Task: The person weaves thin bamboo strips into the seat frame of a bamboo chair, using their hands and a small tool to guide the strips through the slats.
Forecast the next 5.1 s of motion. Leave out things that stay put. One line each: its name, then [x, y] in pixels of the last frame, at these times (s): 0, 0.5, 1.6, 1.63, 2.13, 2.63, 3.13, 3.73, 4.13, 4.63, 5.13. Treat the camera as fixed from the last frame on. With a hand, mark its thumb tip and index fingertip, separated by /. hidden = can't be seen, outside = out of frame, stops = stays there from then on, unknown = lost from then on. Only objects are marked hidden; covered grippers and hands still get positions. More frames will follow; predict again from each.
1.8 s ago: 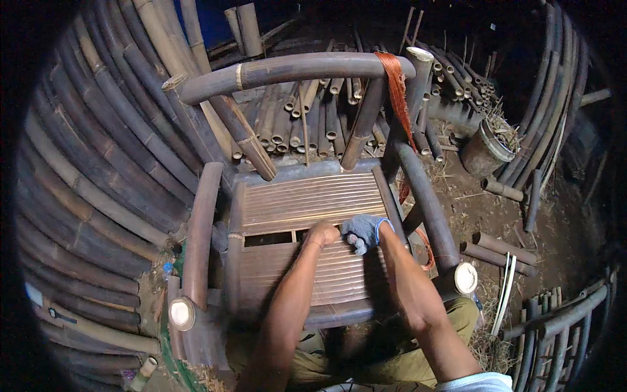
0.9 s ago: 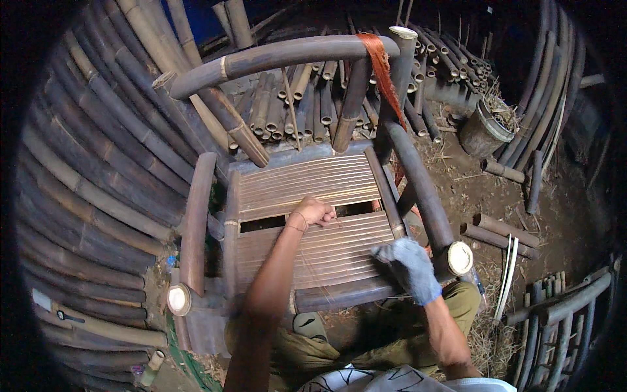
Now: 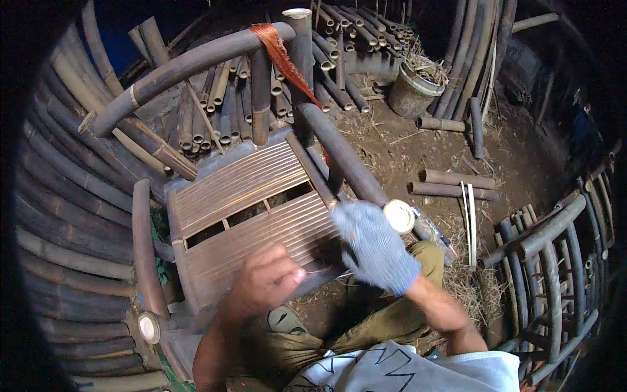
thin orange binding string: [321, 270] [361, 284] hidden hidden [252, 187] [269, 227] [285, 226] [301, 244] [278, 239] [253, 232] [231, 226]
left hand: [306, 272]/[298, 270] [300, 273]/[293, 272] [379, 299]/[375, 293] [376, 302]/[373, 294] [261, 216]/[258, 215] [267, 212]/[264, 216] [263, 217]/[262, 212] [270, 277]/[275, 266] [338, 298]/[329, 297] [199, 223]/[201, 227] [217, 229]/[218, 238]
right hand: [343, 245]/[332, 222] [456, 220]/[447, 196] [370, 247]/[365, 254] [339, 245]/[335, 257] [277, 129]/[266, 142] [274, 232]/[293, 238] [309, 233]/[327, 238] [464, 229]/[458, 227] [393, 287]/[411, 234] [277, 175]/[286, 171] [243, 220]/[249, 220]

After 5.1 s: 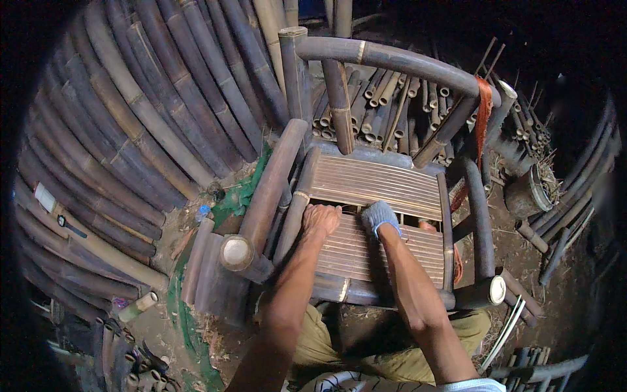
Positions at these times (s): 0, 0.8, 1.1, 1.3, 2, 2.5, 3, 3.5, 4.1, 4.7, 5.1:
thin orange binding string: [350, 214] [343, 214] [346, 217] [374, 205] [363, 222] [421, 263] [477, 309] [391, 286] [391, 243] [365, 230] [358, 202]
left hand: [339, 208]/[330, 215] [340, 213]/[335, 211] [338, 212]/[335, 212] [340, 211]/[338, 212] [352, 210]/[350, 214] [349, 207]/[349, 205] [415, 309]/[412, 304] [421, 355]/[420, 344] [352, 212]/[352, 211] [339, 201]/[341, 201] [343, 201]/[343, 194]
right hand: [364, 215]/[368, 220] [343, 214]/[349, 219] [355, 214]/[357, 221] [409, 197]/[418, 191] [378, 235]/[377, 233] [571, 333]/[565, 321] [580, 331]/[585, 325] [391, 218]/[388, 227] [534, 337]/[537, 333] [384, 235]/[387, 225] [375, 218]/[379, 219]

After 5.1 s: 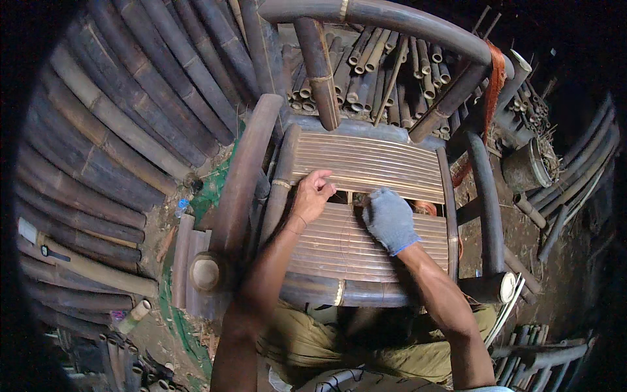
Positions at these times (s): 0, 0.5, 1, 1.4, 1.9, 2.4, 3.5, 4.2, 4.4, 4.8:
thin orange binding string: [349, 186] [399, 233] [407, 243] [376, 211] [369, 259] [402, 325] [349, 233] [410, 220] [406, 225] [408, 257]
left hand: [331, 185]/[331, 176] [328, 199]/[339, 184] [356, 221]/[361, 213] [329, 186]/[331, 185] [345, 195]/[345, 193] [418, 380]/[419, 373] [344, 211]/[346, 206] [347, 211]/[349, 206] [358, 228]/[361, 223] [383, 313]/[381, 309]
right hand: [370, 205]/[374, 205] [556, 283]/[552, 280] [563, 334]/[572, 322] [413, 230]/[413, 214] [411, 209]/[414, 209] [422, 243]/[421, 236] [401, 203]/[400, 199] [506, 242]/[497, 239] [597, 264]/[594, 256] [437, 255]/[450, 244]

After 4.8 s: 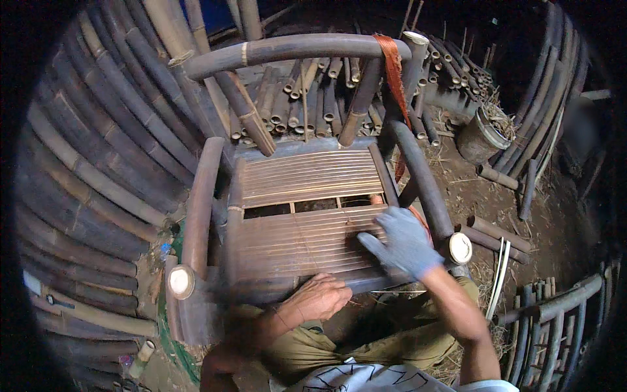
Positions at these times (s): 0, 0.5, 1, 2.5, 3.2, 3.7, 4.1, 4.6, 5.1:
thin orange binding string: [351, 245] [356, 297] [408, 300] [291, 225] hidden hidden hidden hidden hidden
thin bamboo slat: [313, 198] [313, 198] [313, 198] [313, 198] [312, 199] [313, 208] [310, 213] [313, 211] [314, 209]
left hand: [343, 301]/[341, 299] [345, 302]/[345, 299] [384, 335]/[383, 330] [294, 216]/[290, 224] [285, 215]/[276, 202] [285, 213]/[275, 211] [279, 215]/[271, 222] [284, 213]/[276, 221] [304, 220]/[302, 204]
right hand: [377, 237]/[389, 224] [382, 267]/[387, 272] [577, 254]/[584, 244] [297, 231]/[310, 244] [344, 207]/[343, 205] [340, 198]/[346, 204] [341, 197]/[347, 203] [353, 197]/[359, 203] [380, 189]/[380, 191]

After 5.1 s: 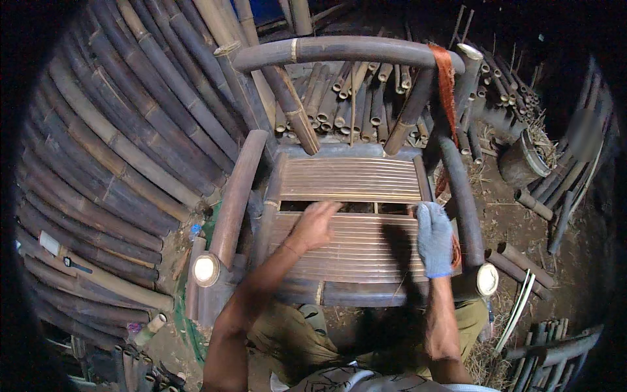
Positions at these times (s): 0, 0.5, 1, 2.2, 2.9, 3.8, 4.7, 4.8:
thin orange binding string: hidden [344, 201] [338, 211] [525, 264] [341, 185] [361, 244] [406, 184] [399, 194]
left hand: [339, 225]/[339, 209] [311, 205]/[314, 200] [328, 212]/[328, 212] [371, 247]/[373, 237] [321, 201]/[321, 201] [345, 213]/[343, 201] [350, 191]/[346, 196] [357, 199]/[354, 201]
right hand: [420, 207]/[419, 208] [385, 196]/[389, 198] [336, 216]/[337, 220] unknown

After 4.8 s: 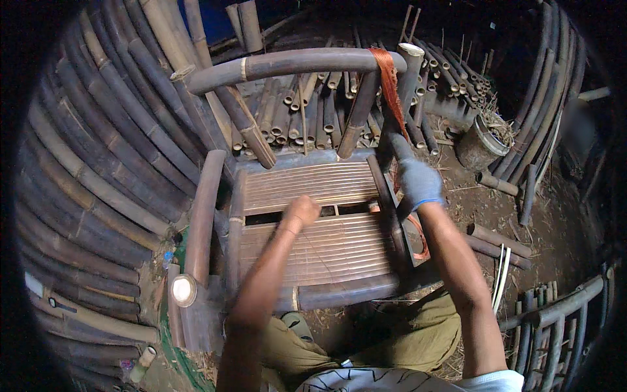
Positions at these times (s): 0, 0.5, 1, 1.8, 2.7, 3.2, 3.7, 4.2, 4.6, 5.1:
thin orange binding string: [358, 194] [336, 219] [337, 215] [398, 239] [358, 194] [335, 236] [312, 254] [312, 254] [328, 263] [371, 288]
thin bamboo slat: [321, 204] [321, 204] [321, 204] [321, 204] [321, 204] [321, 204] [321, 204] [311, 213] stops
left hand: [317, 204]/[315, 207] [328, 216]/[328, 216] [329, 214]/[323, 217] [331, 197]/[328, 196] [344, 221]/[342, 212] [335, 214]/[330, 222] [303, 215]/[294, 207] [292, 215]/[281, 213] [287, 219]/[277, 227] [367, 215]/[369, 197]
right hand: [402, 169]/[404, 173] [337, 219]/[340, 218] [349, 215]/[349, 213] [514, 271]/[514, 261] [401, 172]/[394, 176] [354, 245]/[366, 256] [377, 225]/[381, 226] [355, 200]/[360, 202] [365, 199]/[367, 204] [447, 184]/[449, 180]

